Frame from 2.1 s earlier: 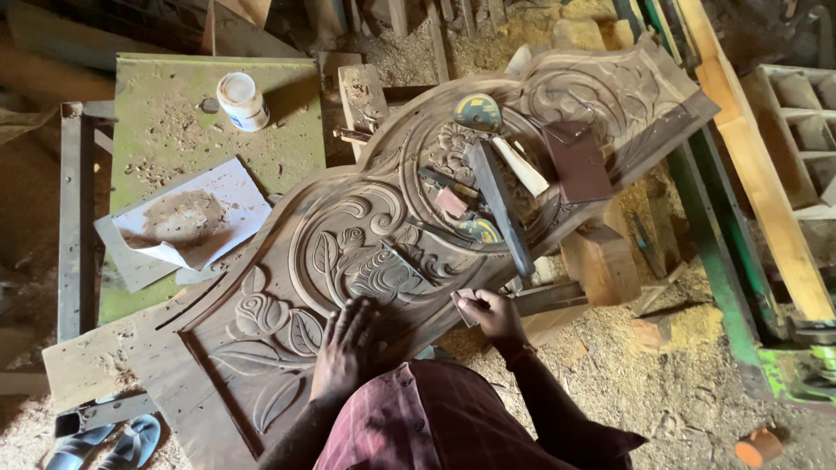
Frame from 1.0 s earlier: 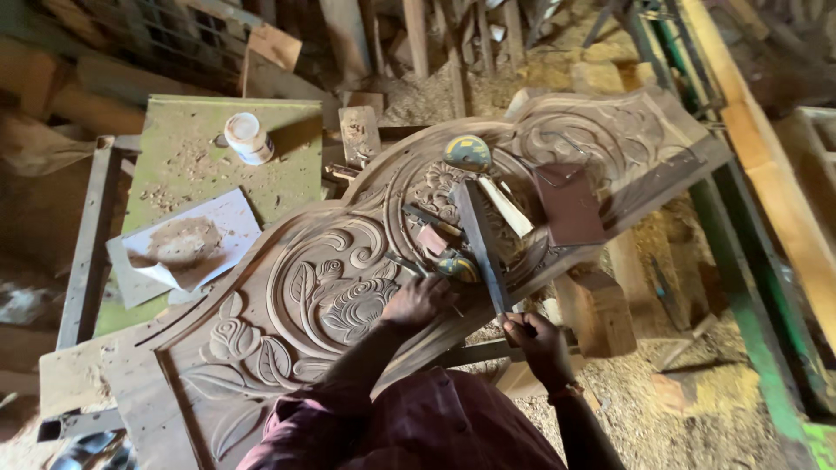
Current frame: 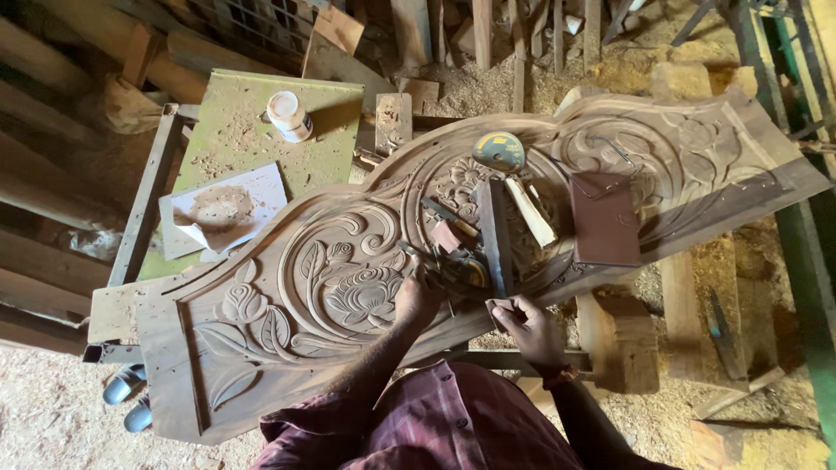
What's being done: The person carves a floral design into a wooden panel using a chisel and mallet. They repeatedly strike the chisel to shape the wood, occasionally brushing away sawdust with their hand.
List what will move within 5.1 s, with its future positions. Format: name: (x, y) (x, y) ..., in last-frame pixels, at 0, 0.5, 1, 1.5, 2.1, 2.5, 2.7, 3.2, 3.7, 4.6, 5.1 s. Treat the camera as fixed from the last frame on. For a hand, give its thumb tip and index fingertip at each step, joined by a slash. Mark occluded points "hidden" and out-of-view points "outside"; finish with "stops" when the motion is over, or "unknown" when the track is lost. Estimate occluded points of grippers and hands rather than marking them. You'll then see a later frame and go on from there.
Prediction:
thin metal chisel: (441, 283) (442, 294) (442, 294) (442, 294) (442, 294) (442, 294) (442, 294) hidden hidden (429, 288) (400, 313)
small folded piece of sandpaper: (502, 315) (490, 323) (420, 272) (398, 240) (388, 248) (365, 257) (387, 250) (363, 261) (381, 241) (376, 310) (376, 310)
left hand: (441, 289)/(415, 254) (378, 257)/(375, 237) (311, 307)/(305, 281) (299, 350)/(294, 322) (295, 349)/(293, 325) (291, 350)/(287, 324) (292, 352)/(289, 326) (295, 352)/(292, 326) (297, 353)/(294, 328) (313, 348)/(310, 330) (392, 338)/(392, 325)
right hand: (497, 310)/(493, 306) (485, 319)/(481, 312) (412, 277)/(417, 276) (397, 242)/(396, 243) (386, 241)/(381, 249) (374, 247)/(373, 254) (381, 246)/(378, 252) (366, 256)/(362, 254) (387, 244)/(383, 246) (427, 297)/(444, 292) (422, 302)/(424, 302)

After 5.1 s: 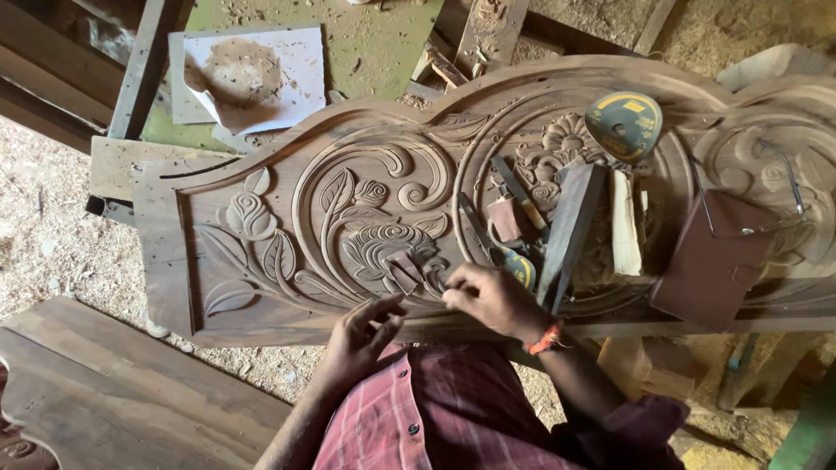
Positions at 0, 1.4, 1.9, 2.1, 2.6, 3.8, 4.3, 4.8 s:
dark wooden mallet: (571, 232) (375, 176) (270, 156) (304, 161) (330, 162) (296, 125) (336, 144) (320, 137)
thin metal chisel: (415, 300) (322, 196) (323, 201) (319, 203) (330, 204) (323, 188) (328, 197) (322, 192)
left hand: (397, 321)/(401, 300) (351, 205)/(339, 201) (346, 206)/(328, 194) (345, 204)/(334, 200) (348, 206)/(339, 198) (347, 205)/(347, 204) stops
right hand: (447, 296)/(449, 292) (434, 233)/(415, 182) (347, 184)/(289, 137) (352, 177)/(294, 145) (369, 162)/(319, 134) (344, 150)/(302, 109) (354, 153)/(308, 124) unknown

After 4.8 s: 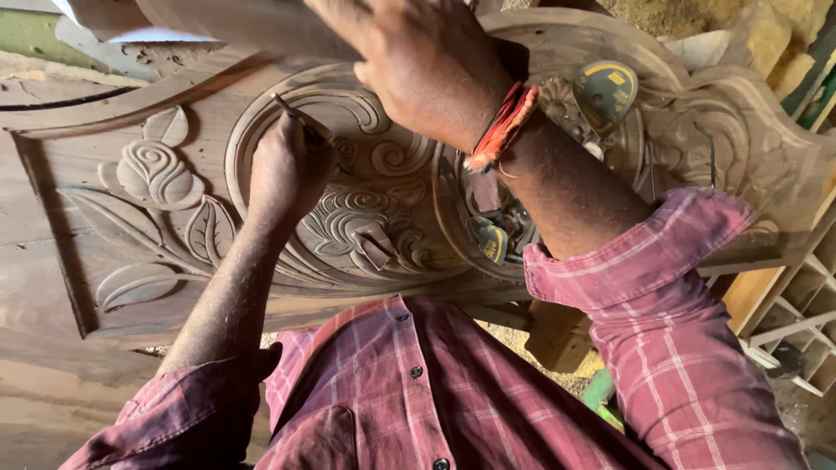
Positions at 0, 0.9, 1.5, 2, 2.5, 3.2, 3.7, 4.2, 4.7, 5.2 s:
dark wooden mallet: (346, 49) (306, 21) (315, 25) (357, 65) (302, 56) (340, 102) (350, 107) (566, 207) (546, 195) (509, 199)
thin metal chisel: (303, 121) (307, 125) (309, 127) (318, 139) (297, 141) (317, 159) (289, 158) (351, 73) (380, 106) (310, 106)
left hand: (318, 139)/(317, 138) (316, 137)/(315, 134) (322, 135)/(313, 134) (334, 142)/(318, 135) (330, 148)/(318, 143) (321, 146)/(306, 139) (328, 132)/(316, 119) (367, 78)/(356, 60) (383, 114)/(368, 105) (324, 110)/(312, 99)

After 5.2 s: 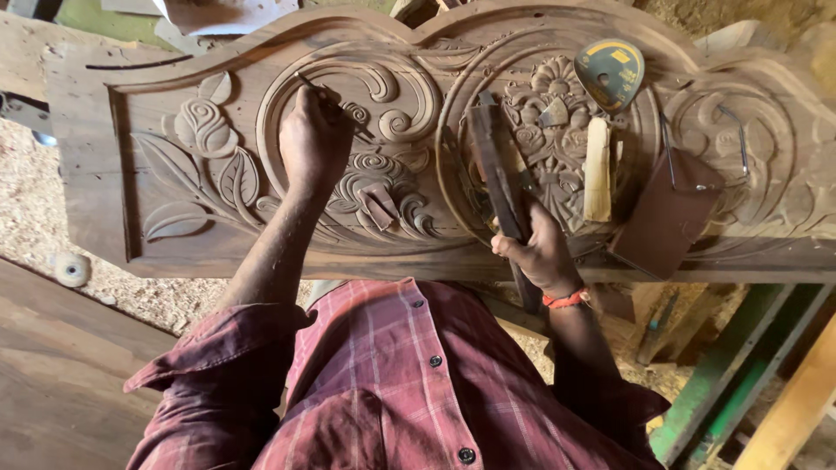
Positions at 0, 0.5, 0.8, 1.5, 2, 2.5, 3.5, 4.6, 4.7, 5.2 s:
dark wooden mallet: (504, 193) (325, 77) (322, 60) (295, 53) (309, 63) (400, 50) (485, 131) (444, 68) (467, 62) (449, 75)
thin metal chisel: (330, 104) (329, 114) (320, 118) (313, 114) (316, 122) (337, 87) (384, 98) (385, 88) (388, 88) (393, 99)
left hand: (342, 109)/(333, 99) (344, 115)/(320, 107) (338, 126)/(319, 116) (342, 123)/(320, 112) (335, 124)/(315, 120) (344, 94)/(329, 68) (382, 109)/(370, 96) (377, 101)/(375, 87) (383, 107)/(378, 88) (389, 105)/(383, 93)
right hand: (498, 239)/(501, 208) (362, 133)/(335, 31) (325, 82)/(260, 28) (308, 66)/(251, 31) (299, 73)/(248, 49) (418, 124)/(431, 34) (484, 181)/(509, 126) (443, 112)/(461, 36) (451, 103)/(481, 32) (449, 117)/(465, 50)

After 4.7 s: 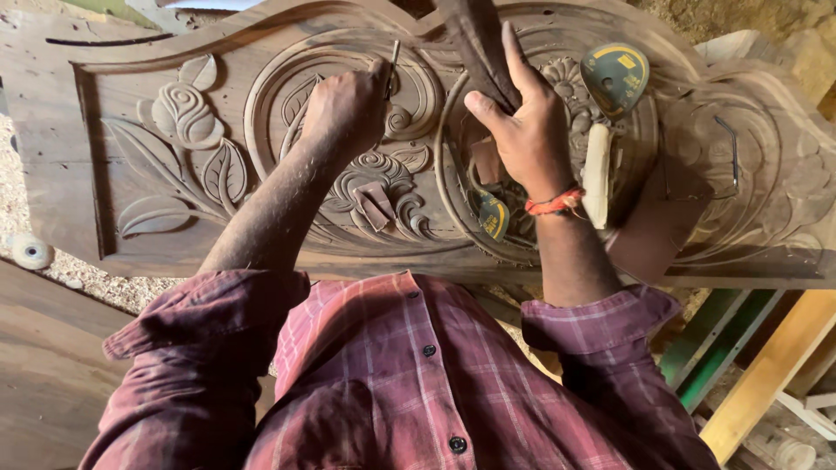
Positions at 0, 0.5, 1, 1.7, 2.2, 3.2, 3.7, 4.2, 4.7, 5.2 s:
dark wooden mallet: (486, 59) (462, 71) (491, 61) (478, 101) (490, 115) (587, 177) (591, 201) stops
thin metal chisel: (389, 78) (393, 89) (400, 89) (415, 107) (411, 111) (340, 211) (326, 206) (276, 228) hidden hidden
flat metal blade with pale wooden handle: hidden hidden hidden hidden hidden (523, 127) (523, 127) (522, 141) (453, 153) (441, 154)
left hand: (383, 98)/(378, 78) (389, 97)/(383, 83) (388, 94)/(394, 87) (396, 100)/(407, 98) (406, 108)/(410, 101) (330, 230)/(333, 214) (312, 233)/(332, 223) (255, 255)/(273, 239) (199, 259)/(211, 240) (208, 254)/(218, 223)
right hand: (466, 102)/(502, 27) (461, 117)/(481, 45) (476, 109)/(513, 43) (478, 144)/(513, 91) (485, 168)/(515, 107) (561, 201)/(618, 177) (552, 197)/(553, 183) (531, 166)/(548, 167) (507, 165)/(505, 168) (492, 165)/(489, 170)

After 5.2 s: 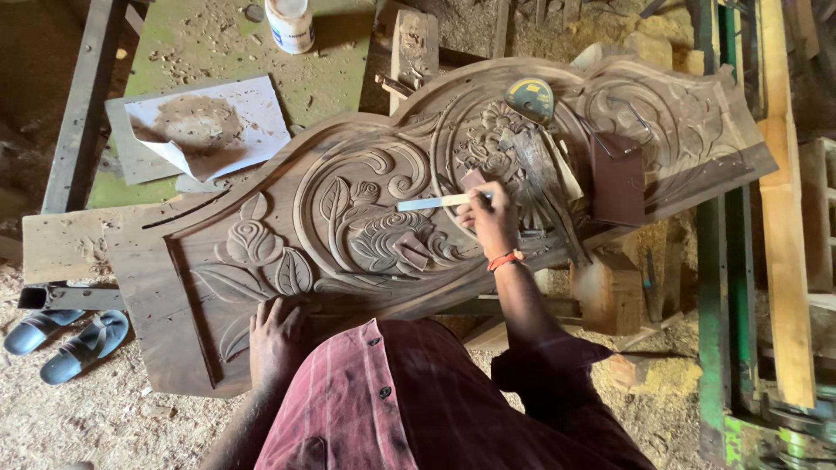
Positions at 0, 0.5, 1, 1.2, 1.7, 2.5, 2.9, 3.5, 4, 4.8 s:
flat metal blade with pale wooden handle: (438, 201) (440, 210) (430, 205) (435, 198) (405, 186) (359, 199) (415, 190) (432, 203) (456, 203) (459, 199)
left hand: (308, 329)/(309, 303) (311, 328)/(308, 303) (314, 330)/(315, 303) (315, 332)/(316, 306) (316, 334)/(318, 307) (317, 333)/(317, 307) (318, 332)/(315, 306) (324, 336)/(322, 311) (326, 316)/(326, 302) (391, 291)/(397, 266)
right hand: (473, 192)/(472, 197) (451, 198)/(438, 204) (423, 197)/(424, 199) (427, 190)/(428, 191) (389, 193)/(397, 204) (351, 207)/(348, 204) (404, 202)/(399, 197) (427, 215)/(424, 215) (449, 206)/(447, 205) (455, 214)/(461, 217)

